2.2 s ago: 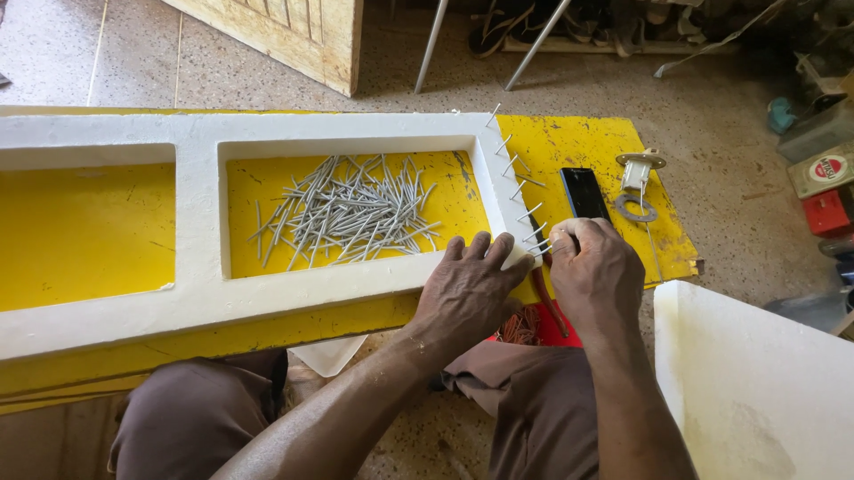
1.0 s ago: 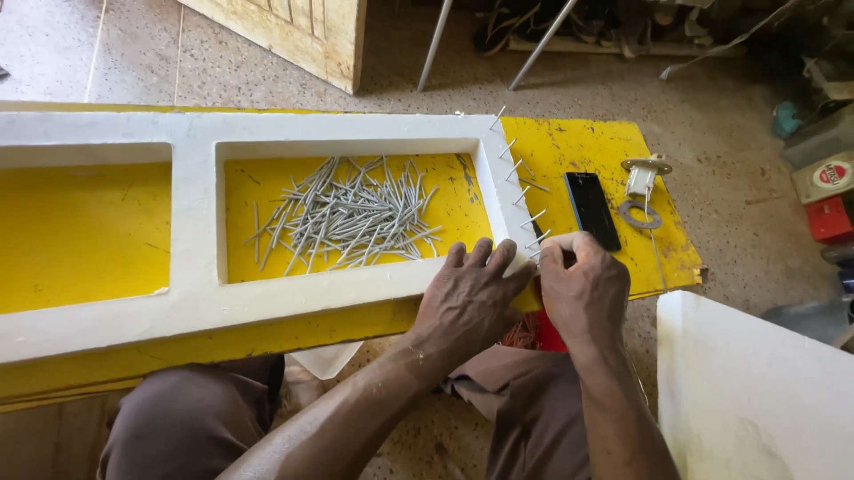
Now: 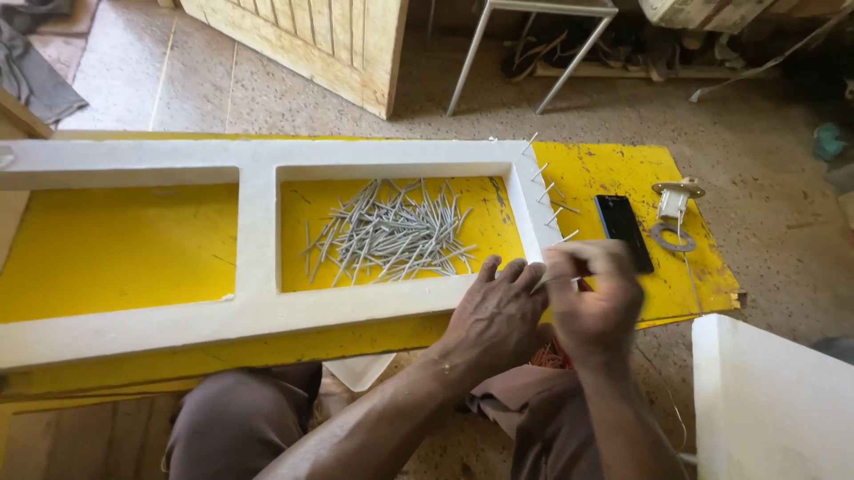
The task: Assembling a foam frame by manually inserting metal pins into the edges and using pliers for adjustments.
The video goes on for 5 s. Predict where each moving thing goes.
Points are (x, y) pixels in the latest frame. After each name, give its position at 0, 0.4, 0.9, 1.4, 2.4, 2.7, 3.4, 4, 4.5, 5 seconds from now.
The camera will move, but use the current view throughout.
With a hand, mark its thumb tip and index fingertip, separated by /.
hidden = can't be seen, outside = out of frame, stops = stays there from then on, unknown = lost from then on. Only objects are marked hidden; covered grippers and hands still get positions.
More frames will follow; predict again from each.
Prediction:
red-handled pliers: (579, 299) (579, 299) (579, 299) (579, 299) (579, 299) (579, 299) (579, 299) (579, 299) (579, 299) (645, 263)
thin metal pin: hidden hidden hidden (420, 212) (421, 208) (388, 192) (382, 212) (436, 217) (452, 209) (447, 197)
left hand: (560, 329)/(550, 297) (371, 194)/(377, 187) (429, 216)/(429, 207) (402, 200)/(410, 201) (411, 187)/(418, 189) (384, 178)/(389, 181) (393, 218)/(392, 205) (422, 232)/(433, 229) (434, 226)/(458, 224) (436, 210)/(450, 226)
right hand: (556, 248)/(560, 252) (465, 217)/(453, 207) (429, 227)/(437, 223) (428, 221)/(424, 215) (438, 223)/(428, 208) (473, 206)/(469, 203) (422, 238)/(427, 243) (539, 196)/(542, 190) (562, 322)/(605, 285) (644, 282)/(653, 284)

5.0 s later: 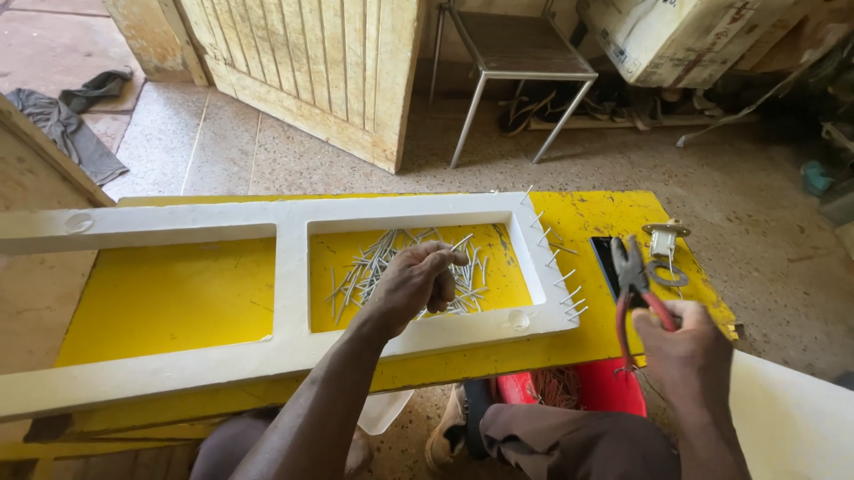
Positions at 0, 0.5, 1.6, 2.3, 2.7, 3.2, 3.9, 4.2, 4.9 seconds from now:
red-handled pliers: (635, 293) (505, 301) (488, 312) (494, 315) (500, 316) (492, 315) stops
thin metal pin: (460, 243) (454, 240) (457, 256) (460, 263) (457, 261) (457, 265) stops
left hand: (451, 254)/(464, 267) (445, 252)/(466, 258) (449, 267)/(462, 284) (450, 270)/(457, 262) (444, 276)/(453, 262) (452, 275)/(465, 288) (457, 274)/(446, 300) (457, 274)/(444, 299) (448, 264)/(457, 286)
right hand: (641, 312)/(651, 314) (506, 327)/(479, 335) (483, 328)/(467, 338) (483, 327)/(494, 347) (482, 327)/(478, 342) (488, 336)/(469, 349) (479, 338)/(483, 357) (480, 338)/(489, 357) (477, 329)/(491, 354)

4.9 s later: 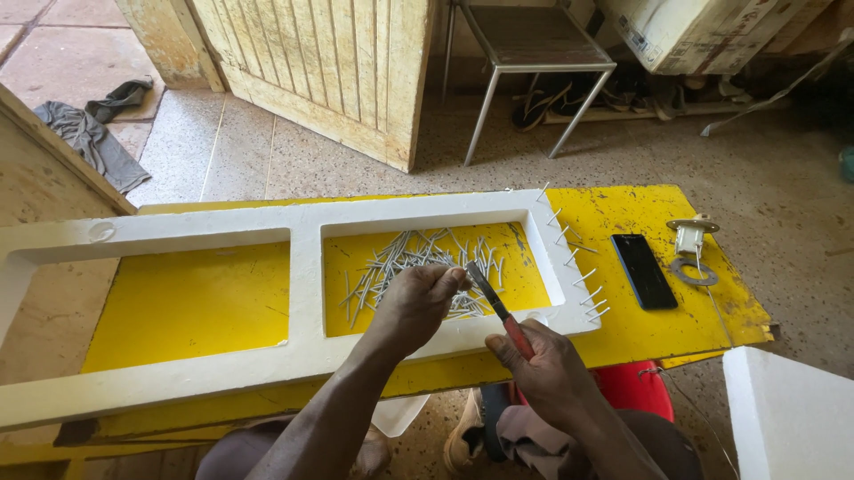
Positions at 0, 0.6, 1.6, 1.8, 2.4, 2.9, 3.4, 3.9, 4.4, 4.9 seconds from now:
red-handled pliers: (506, 319) (528, 316) (538, 317) (610, 287) (626, 305) (595, 303) stops
thin metal pin: (464, 272) (480, 264) (465, 280) (466, 277) (556, 299) (591, 299) (612, 277) (597, 279) (589, 286) (589, 286)
left hand: (461, 268)/(471, 290) (477, 268)/(474, 284) (463, 271)/(473, 276) (468, 270)/(469, 276) (545, 310)/(553, 298) (577, 307)/(582, 297) (574, 332)/(578, 315) (568, 344)/(571, 321) stops
right hand: (492, 334)/(507, 359) (506, 334)/(495, 347) (518, 339)/(511, 351) (586, 304)/(578, 311) (605, 341)/(617, 327) (590, 304)/(586, 295) (630, 271)/(639, 267) (613, 270)/(618, 269) (602, 279)/(607, 277) (604, 278)/(610, 278)

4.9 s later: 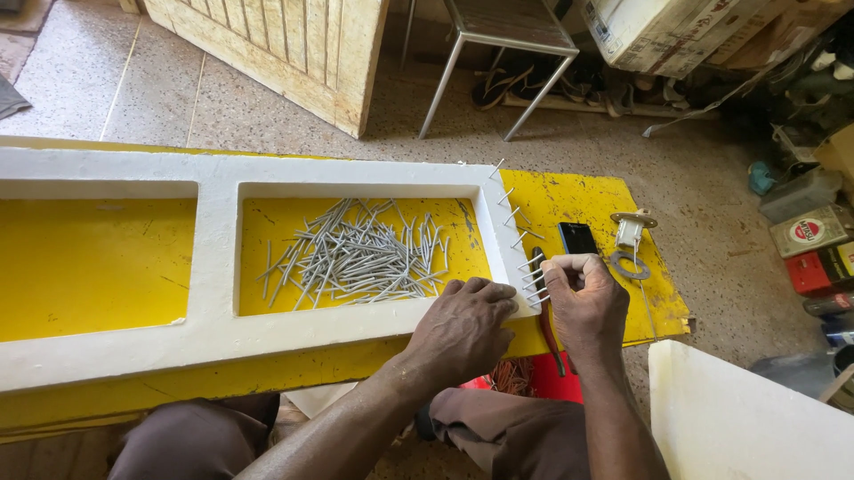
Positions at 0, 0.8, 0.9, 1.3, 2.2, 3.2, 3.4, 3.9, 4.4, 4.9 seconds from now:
right hand: (549, 267)/(555, 267) (541, 270)/(547, 270) (536, 270)/(542, 270) (538, 274)/(544, 276) (535, 267)/(542, 268) (540, 269)/(547, 272) (539, 267)/(544, 272) (532, 271)/(541, 276) (565, 250)/(552, 266) (538, 271)/(545, 270)

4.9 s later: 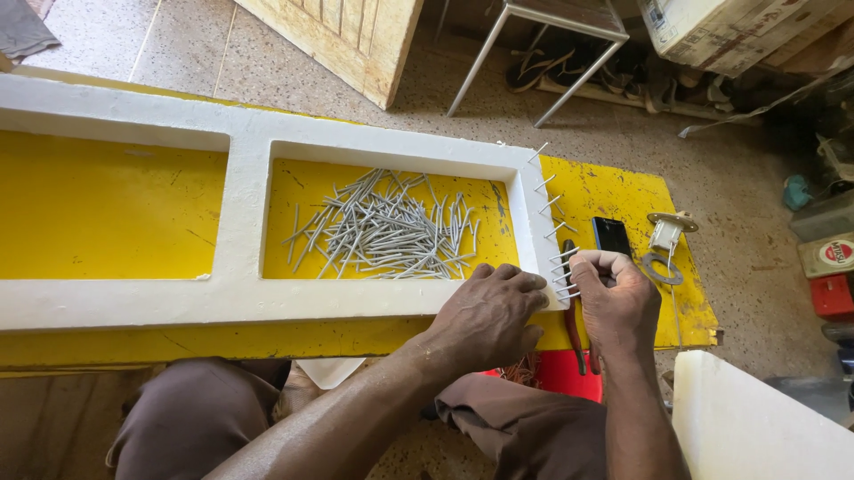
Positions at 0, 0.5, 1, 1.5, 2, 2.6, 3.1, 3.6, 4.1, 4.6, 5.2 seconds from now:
thin metal pin: (562, 265) (560, 265) (573, 253) (561, 243) stops
right hand: (575, 265)/(581, 264) (573, 267)/(578, 268) (597, 250)/(599, 254) (583, 237)/(586, 240) (580, 238)/(582, 240) (577, 237)/(578, 240) (568, 241)/(569, 245) (571, 240)/(574, 242) (579, 240)/(580, 240) (568, 241)/(572, 240) (577, 237)/(572, 240)

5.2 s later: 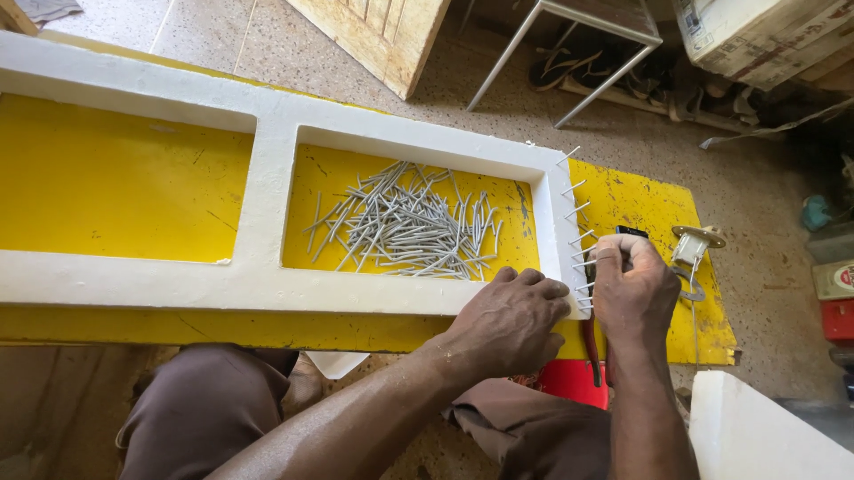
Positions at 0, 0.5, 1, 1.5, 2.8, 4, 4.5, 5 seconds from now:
left hand: (555, 337)/(565, 312) (556, 340)/(564, 313) (556, 339)/(561, 313) (556, 340)/(561, 313) (555, 340)/(564, 313) (556, 340)/(564, 315) (559, 342)/(562, 320) (384, 183)/(395, 171)
right hand: (606, 247)/(600, 250) (611, 247)/(610, 251) (598, 250)/(598, 253) (595, 255)/(594, 257) (620, 236)/(593, 246) (594, 263)/(593, 258) (575, 234)/(575, 236) (470, 231)/(465, 214)

